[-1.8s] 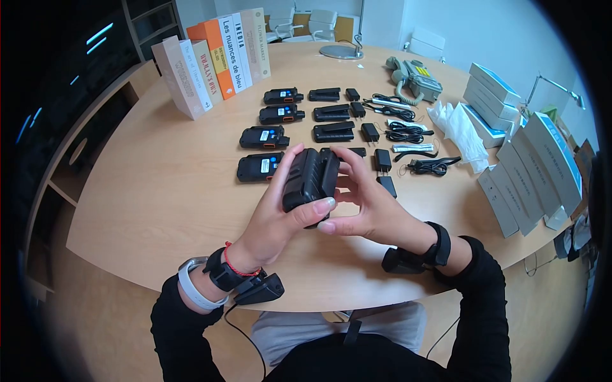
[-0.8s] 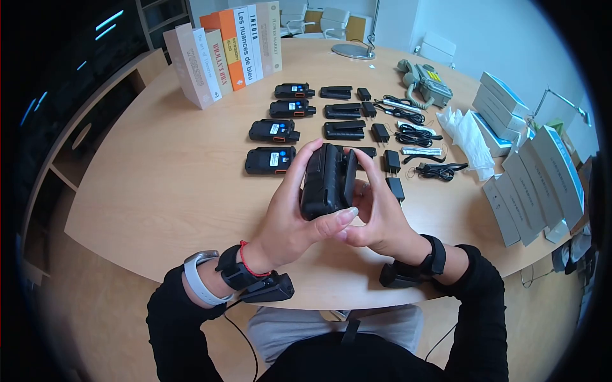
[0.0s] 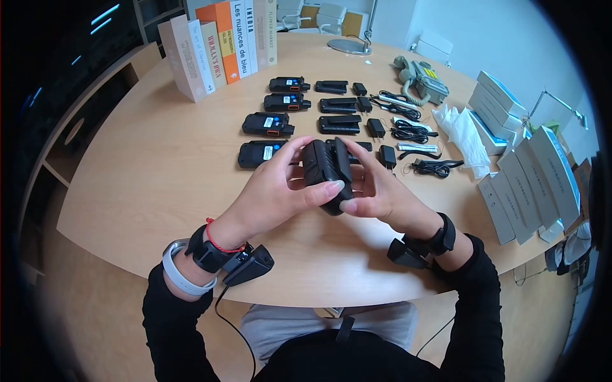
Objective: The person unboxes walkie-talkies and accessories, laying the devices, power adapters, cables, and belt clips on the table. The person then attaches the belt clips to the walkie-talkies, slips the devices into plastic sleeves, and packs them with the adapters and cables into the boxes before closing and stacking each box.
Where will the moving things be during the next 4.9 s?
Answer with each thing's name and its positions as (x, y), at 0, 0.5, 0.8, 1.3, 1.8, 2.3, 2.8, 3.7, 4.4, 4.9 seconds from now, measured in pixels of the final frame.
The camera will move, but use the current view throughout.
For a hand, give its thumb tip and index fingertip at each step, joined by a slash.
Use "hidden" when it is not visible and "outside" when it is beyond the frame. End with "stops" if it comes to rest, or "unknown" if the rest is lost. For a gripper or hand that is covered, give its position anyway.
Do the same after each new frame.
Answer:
black walkie-talkie: (319, 174) (320, 166) (332, 168) (341, 184) (343, 186) (333, 166) (322, 178) (317, 194) (312, 188) (307, 183)
black battery pack with belt clip: (339, 173) (339, 160) (345, 166) (348, 184) (349, 186) (356, 167) (344, 184) (337, 205) (331, 216) (328, 231)
left hand: (339, 187)/(313, 142) (343, 206)/(309, 123) (345, 219)/(312, 119) (340, 248)/(321, 129) (342, 254)/(322, 129) (345, 221)/(322, 121) (332, 172)/(306, 119) (315, 168)/(315, 138) (296, 153)/(307, 132) (279, 161)/(301, 126)
right hand: (341, 208)/(339, 144) (347, 211)/(342, 132) (352, 225)/(351, 119) (356, 245)/(362, 124) (358, 246)/(361, 125) (348, 179)/(349, 129) (348, 183)/(340, 161) (340, 201)/(347, 154) (332, 219)/(340, 166) (328, 241)/(338, 180)

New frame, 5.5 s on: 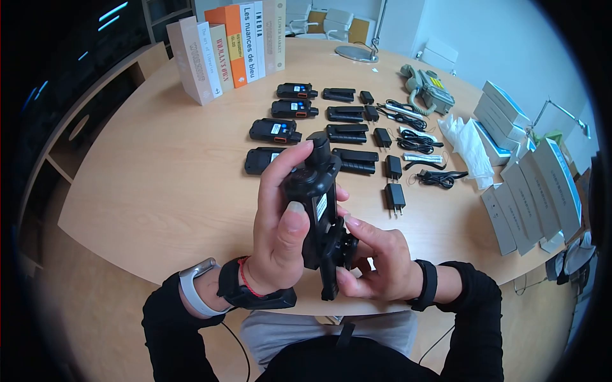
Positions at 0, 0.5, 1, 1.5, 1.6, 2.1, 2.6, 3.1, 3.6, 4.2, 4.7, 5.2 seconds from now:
black walkie-talkie: (316, 201) (310, 200) (316, 201) (327, 211) (329, 211) (340, 218) (346, 216) (346, 214) (331, 208) (311, 184) (307, 183) (267, 144)
black battery pack with belt clip: (335, 256) (332, 254) (334, 247) (342, 234) (343, 233) (354, 224) (361, 219) (361, 217) (341, 209) (314, 180) (306, 182) (272, 142)
translucent white plastic sleeve: (472, 149) (472, 149) (472, 149) (472, 149) (472, 149) (472, 149) (472, 149) (472, 149) (472, 149) (468, 142) (475, 128) (370, 179)
left hand: (291, 220)/(299, 140) (288, 183)/(300, 136) (297, 178)/(307, 140) (314, 189)/(328, 155) (316, 188)/(329, 158) (335, 203)/(336, 163) (344, 195)/(342, 163) (344, 195)/(339, 162) (327, 169)/(336, 158) (319, 163)/(325, 169) (315, 156)/(323, 165) (247, 116)/(281, 120)
right hand: (333, 271)/(343, 218) (333, 266)/(342, 208) (334, 254)/(346, 190) (338, 240)/(357, 182) (339, 237)/(358, 180) (350, 224)/(365, 171) (356, 207)/(367, 167) (353, 202)/(362, 165) (354, 193)/(352, 161) (475, 132)/(482, 134) (474, 124)/(474, 121) (377, 145)/(362, 146)

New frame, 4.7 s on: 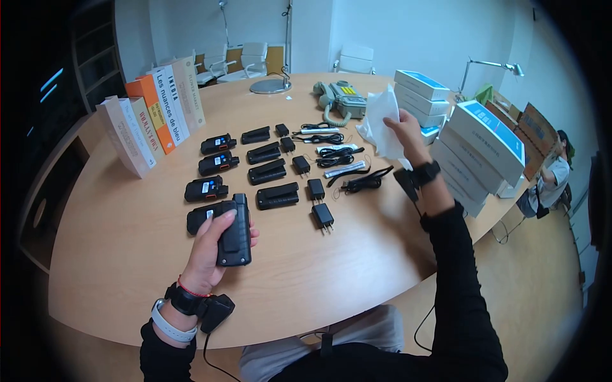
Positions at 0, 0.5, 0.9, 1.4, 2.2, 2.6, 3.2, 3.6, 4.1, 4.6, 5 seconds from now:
black walkie-talkie: (232, 232) (189, 213) (255, 254) (211, 210) (199, 203) (231, 214) (244, 208) (249, 206) (263, 234) (261, 227) (267, 232)
black battery pack with belt clip: (231, 232) (192, 210) (251, 258) (214, 211) (197, 200) (228, 220) (239, 211) (241, 210) hidden hidden hidden
translucent white plastic sleeve: (384, 124) (280, 214) (296, 162) (280, 164) (257, 187) (278, 188) (280, 178) (280, 182) (264, 203) (252, 200) (244, 195)
left hand: (230, 210)/(242, 213) (167, 196)/(194, 189) (255, 238)/(267, 232) (195, 199)/(209, 189) (169, 198)/(189, 189) (221, 214)/(229, 202) (241, 221)/(257, 217) (234, 219)/(260, 218) (273, 255)/(249, 196) (259, 245)/(248, 206) (258, 250)/(252, 228)
right hand: (382, 121)/(382, 118) (275, 185)/(266, 188) (315, 140)/(299, 140) (306, 151)/(292, 160) (269, 197)/(254, 196) (260, 207)/(256, 190) (261, 201)/(258, 187) (260, 207)/(254, 191) (264, 199)/(247, 213) (262, 195)/(246, 220) (266, 201)/(252, 218)

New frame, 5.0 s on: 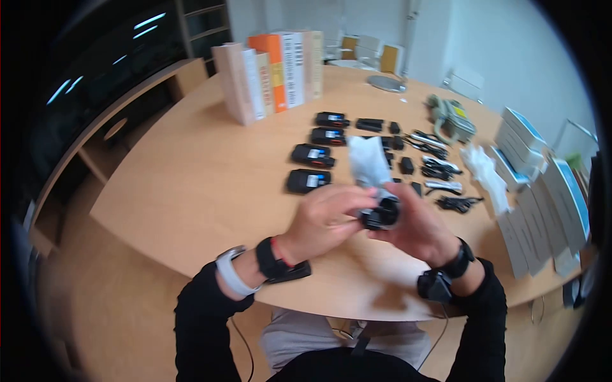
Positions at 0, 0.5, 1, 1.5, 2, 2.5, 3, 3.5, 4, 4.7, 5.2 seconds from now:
black walkie-talkie: (380, 210) (370, 214) (354, 182) (342, 205) (330, 229) (339, 233) (364, 215) (352, 198) (355, 199) (304, 156) (285, 146)
translucent white plastic sleeve: (370, 169) (356, 214) (346, 192) (330, 186) (328, 219) (336, 225) (365, 213) (351, 198) (354, 199) (303, 155) (285, 145)
blue and white radio box: (566, 199) (566, 199) (566, 199) (566, 199) (566, 199) (566, 199) (566, 199) (566, 199) (571, 204) (480, 265) (351, 278)
left hand: (364, 224)/(372, 201) (361, 228)/(370, 182) (362, 209)/(352, 166) (359, 197)/(352, 161) (322, 159)/(332, 167) (309, 150)/(322, 166) (364, 208)/(369, 189) (358, 223)/(369, 177) (363, 224)/(367, 175) (329, 169)/(304, 126) (315, 156)/(288, 113)
right hand: (389, 182)/(368, 192) (376, 186)/(356, 209) (369, 164)/(373, 175) (348, 134)/(355, 143) (364, 189)/(361, 161) (336, 242)/(324, 233) (356, 203)/(344, 203) (413, 240)/(421, 200) unknown

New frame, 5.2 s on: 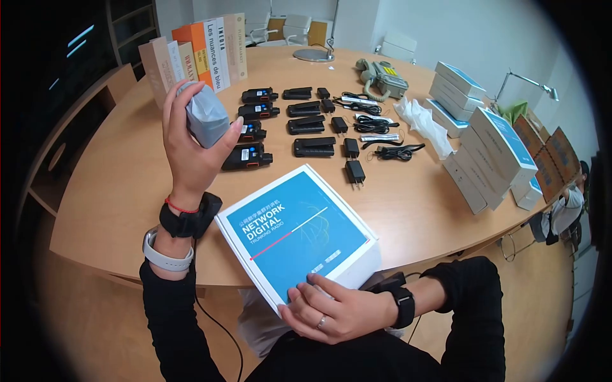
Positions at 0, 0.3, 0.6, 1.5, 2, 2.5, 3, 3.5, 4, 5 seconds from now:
black walkie-talkie: (205, 116) (173, 108) (112, 205) (238, 274) (316, 234) (330, 218) (319, 221) (307, 218) stops
translucent white plastic sleeve: (205, 116) (174, 108) (112, 205) (238, 275) (317, 234) (330, 218) (319, 219) (307, 210) stops
blue and white radio box: (298, 237) (298, 226) (293, 233) (287, 211) (275, 195) (285, 201) (287, 206) (276, 195) (274, 192) (278, 195)
left hand: (236, 120)/(204, 84) (202, 114)/(171, 80) (143, 242)/(111, 172) (262, 322)/(271, 261) (329, 277)/(340, 208) (340, 242)/(341, 196) (317, 236)/(323, 199) (199, 205)/(204, 175) (218, 187)/(220, 152) (285, 247)/(287, 235)
right hand: (307, 315)/(293, 306) (313, 310)/(308, 295) (222, 179)/(248, 167) (357, 89)/(349, 92) (328, 54)/(325, 53) (342, 62)/(331, 65) (345, 76)/(331, 74) (315, 87)/(311, 91) (360, 165)/(367, 139) (321, 198)/(310, 186)

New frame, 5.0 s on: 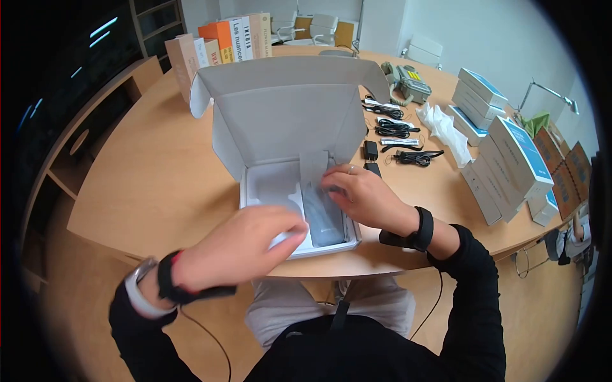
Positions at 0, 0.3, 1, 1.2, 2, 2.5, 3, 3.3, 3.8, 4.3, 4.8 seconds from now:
black walkie-talkie: (323, 215) (322, 216) (326, 202) (326, 201) (330, 205) (320, 216) (325, 209) (334, 204) (338, 214) (344, 219) (345, 216)
translucent white plastic sleeve: (321, 205) (320, 205) (323, 185) (320, 181) (330, 201) (320, 214) (325, 208) (334, 203) (339, 212) (344, 218) (345, 215)
blue and white radio box: (295, 189) (295, 189) (295, 189) (295, 189) (295, 189) (295, 189) (299, 192) (307, 188) (308, 187) (313, 188) (313, 188)
left hand: (297, 239)/(300, 228) (320, 185)/(310, 166) (316, 160)/(316, 156) (312, 156)/(312, 151) (311, 173)/(321, 177) (230, 155)/(223, 154) (261, 175)/(259, 141) (266, 172)/(260, 141) (258, 154)/(256, 147) (258, 156)/(256, 156) (258, 156)/(258, 155)
right hand: (336, 196)/(327, 184) (333, 206)/(322, 193) (323, 207)/(318, 174) (319, 211)/(308, 178) (330, 202)/(316, 167) (312, 190)/(316, 173) (311, 199)/(321, 174) (317, 192)/(325, 165) (325, 186)/(340, 180) (337, 203)/(337, 187) (348, 228)/(331, 190)

